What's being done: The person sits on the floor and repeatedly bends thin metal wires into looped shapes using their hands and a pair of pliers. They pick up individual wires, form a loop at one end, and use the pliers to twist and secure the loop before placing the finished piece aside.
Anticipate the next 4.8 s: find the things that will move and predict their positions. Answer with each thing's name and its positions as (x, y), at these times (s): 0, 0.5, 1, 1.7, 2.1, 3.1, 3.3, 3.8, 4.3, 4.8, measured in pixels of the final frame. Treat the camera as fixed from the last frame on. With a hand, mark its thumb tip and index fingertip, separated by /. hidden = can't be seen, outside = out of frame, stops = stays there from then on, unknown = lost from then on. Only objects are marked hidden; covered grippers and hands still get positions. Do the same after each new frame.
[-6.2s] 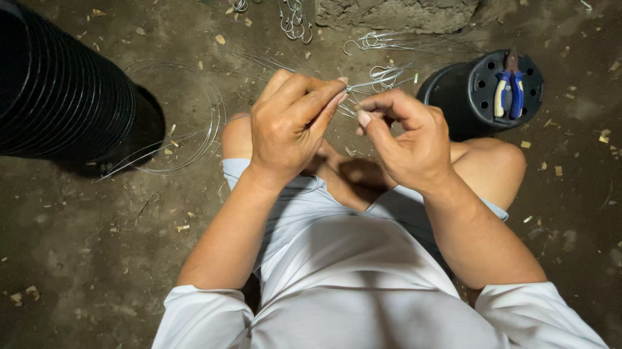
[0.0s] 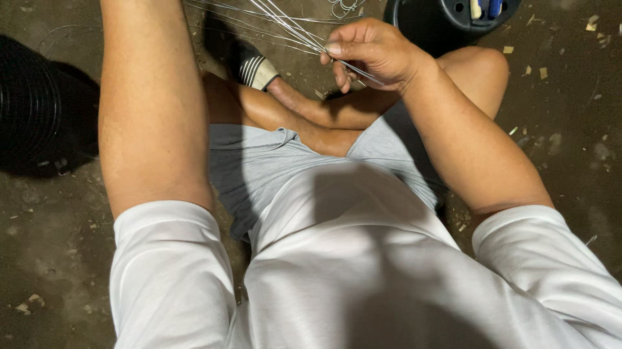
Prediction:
metal hook with thin wire strands: (299, 34) (277, 20) (310, 3) outside (435, 3) (366, 32) (357, 31) (347, 24) (334, 39) (324, 45)
right hand: (331, 47)/(326, 60) (332, 61)/(329, 70) (329, 77)/(322, 66) outside outside (390, 2)/(381, 8) (384, 0)/(382, 6) (371, 0)/(372, 9) outside/(372, 51) (363, 18)/(349, 49)

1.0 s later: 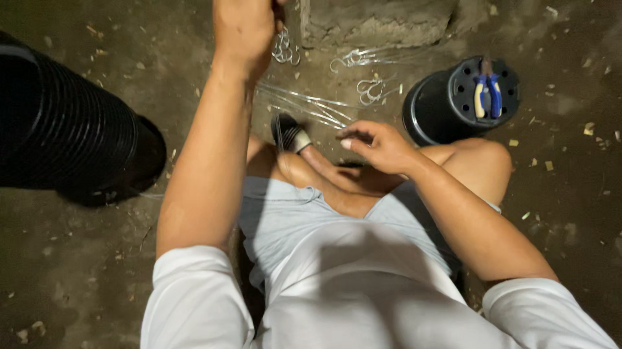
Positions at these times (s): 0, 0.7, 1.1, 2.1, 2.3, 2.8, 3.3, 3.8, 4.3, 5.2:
metal hook with thin wire strands: (340, 92) (428, 72) (431, 105) (382, 117) (376, 115) (369, 110) (359, 119) (350, 121) (355, 142) (342, 140)
left hand: outside (400, 91)/(415, 86) (401, 114)/(424, 104) (362, 134)/(377, 115) (359, 137)/(367, 117) (358, 122)/(357, 109) (341, 137)/(346, 108) (339, 141)/(342, 115) (344, 152)/(352, 152) (334, 148)/(336, 144)
right hand: (347, 145)/(342, 136) (459, 58)/(432, 77) (455, 80)/(435, 99) (400, 99)/(394, 102) (396, 98)/(395, 101) (387, 97)/(387, 102) (422, 95)/(386, 130) (379, 106)/(367, 126) (381, 123)/(374, 134) (355, 146)/(348, 123)

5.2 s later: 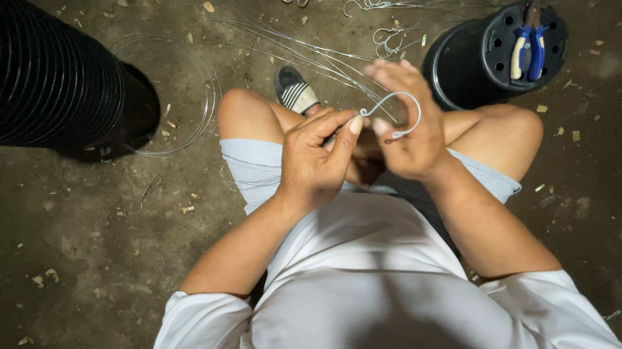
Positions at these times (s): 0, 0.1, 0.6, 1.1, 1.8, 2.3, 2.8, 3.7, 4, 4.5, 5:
metal hook with thin wire strands: (367, 111) (362, 108) (359, 100) (360, 101) (371, 131) (373, 139) (365, 121) (368, 126) (380, 131) (355, 112) (363, 119)
left hand: (358, 121)/(360, 115) (351, 122)/(353, 110) (349, 115)/(347, 97) (347, 118)/(350, 96) (350, 145)/(361, 126) (359, 148)/(362, 134) (352, 131)/(356, 117) (354, 136)/(359, 122) (364, 144)/(370, 132) (347, 123)/(349, 112) (349, 132)/(354, 113)
right hand: (383, 118)/(376, 89) (365, 117)/(357, 97) (366, 130)/(363, 109) (374, 141)/(384, 135) (381, 105)/(376, 121) (375, 116)/(368, 126) (386, 155)/(373, 159) (389, 141)/(395, 114) (383, 80)/(386, 74) (380, 130)/(378, 126) (388, 134)/(399, 130)

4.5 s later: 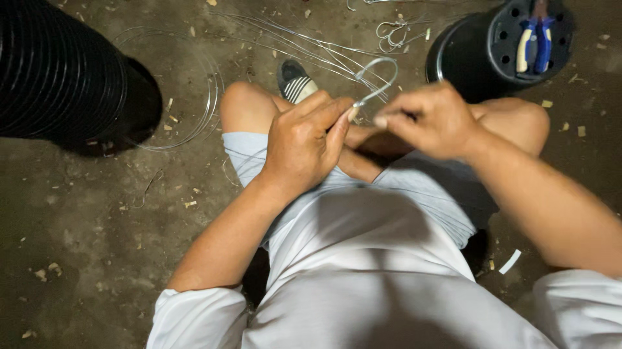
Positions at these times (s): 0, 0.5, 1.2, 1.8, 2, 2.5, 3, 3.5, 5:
metal hook with thin wire strands: (359, 104) (366, 110) (369, 126) (367, 110) (372, 115) (376, 135) (384, 131) (396, 141) (347, 127)
left hand: (350, 115)/(352, 103) (352, 124)/(358, 104) (360, 133)/(364, 119) (345, 132)/(356, 106) (356, 135)/(363, 117) (361, 142)/(368, 133) (363, 140)/(376, 117) (380, 144)/(388, 135) (350, 126)/(359, 123)
right hand: (383, 122)/(381, 118) (393, 125)/(404, 121) (376, 104)/(375, 97) (389, 137)/(386, 136) (389, 124)/(410, 117) (375, 125)/(382, 122) (400, 127)/(389, 145) (411, 148)/(401, 142) (397, 131)/(388, 121)

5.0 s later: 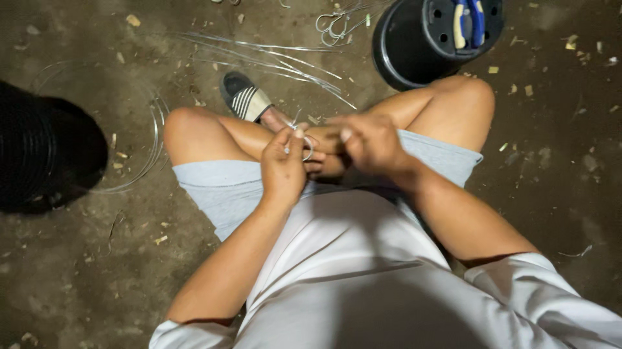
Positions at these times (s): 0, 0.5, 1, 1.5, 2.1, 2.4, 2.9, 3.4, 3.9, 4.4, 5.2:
metal hook with thin wire strands: (297, 134) (269, 137) (233, 143) (210, 148) (213, 150) (212, 144) (235, 172) (218, 149) (224, 145) (239, 146) (241, 133)
pliers with blue and cream handles: (468, 19) (454, 9) (383, 81) (230, 179) (216, 187) (223, 190) (258, 186) (247, 185) (248, 186) (258, 177) (260, 169)
left hand: (299, 132)/(308, 127) (275, 142)/(281, 129) (239, 147)/(240, 136) (216, 153)/(214, 141) (220, 153)/(213, 140) (215, 153)/(223, 147) (228, 180)/(247, 186) (223, 159)/(211, 149) (220, 154)/(239, 160) (230, 151)/(245, 162) (253, 155)/(234, 129)
right hand: (346, 129)/(335, 121) (452, 30)/(486, 1) (392, 80)/(400, 89) (301, 162)/(308, 166) (292, 163)/(300, 164) (310, 171)/(304, 158) (332, 172)/(326, 165) (325, 170)/(335, 166) (327, 171)/(336, 168) (326, 161)/(329, 158) (334, 156)/(344, 153)

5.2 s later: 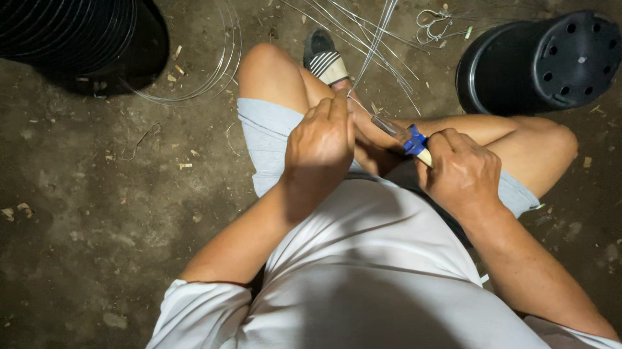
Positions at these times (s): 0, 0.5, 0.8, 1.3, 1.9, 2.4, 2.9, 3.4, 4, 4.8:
metal hook with thin wire strands: (349, 94) (354, 107) (369, 130) (370, 101) (368, 101) outside (312, 80) (323, 90) (328, 87) (347, 118)
pliers with blue and cream handles: (408, 140) (419, 147) (428, 154) (428, 141) (423, 144) (473, 158) (398, 136) (389, 133) (400, 126) (414, 141)
left hand: (351, 121)/(342, 87) (348, 117)/(349, 122) (363, 135)/(367, 151) (372, 119)/(359, 98) (360, 103)/(370, 121) (142, 35)/(157, 49) (292, 79)/(317, 102) (305, 90)/(325, 111) (336, 110)/(321, 84) (343, 129)/(349, 146)
right hand: (421, 155)/(435, 156) (429, 163)/(445, 160) (432, 162)/(439, 163) (433, 156)/(446, 154) (427, 158)/(439, 152) (459, 162)/(465, 163) (390, 149)/(391, 133) (380, 147)/(383, 127) (402, 139)/(419, 136) (424, 150)/(435, 147)

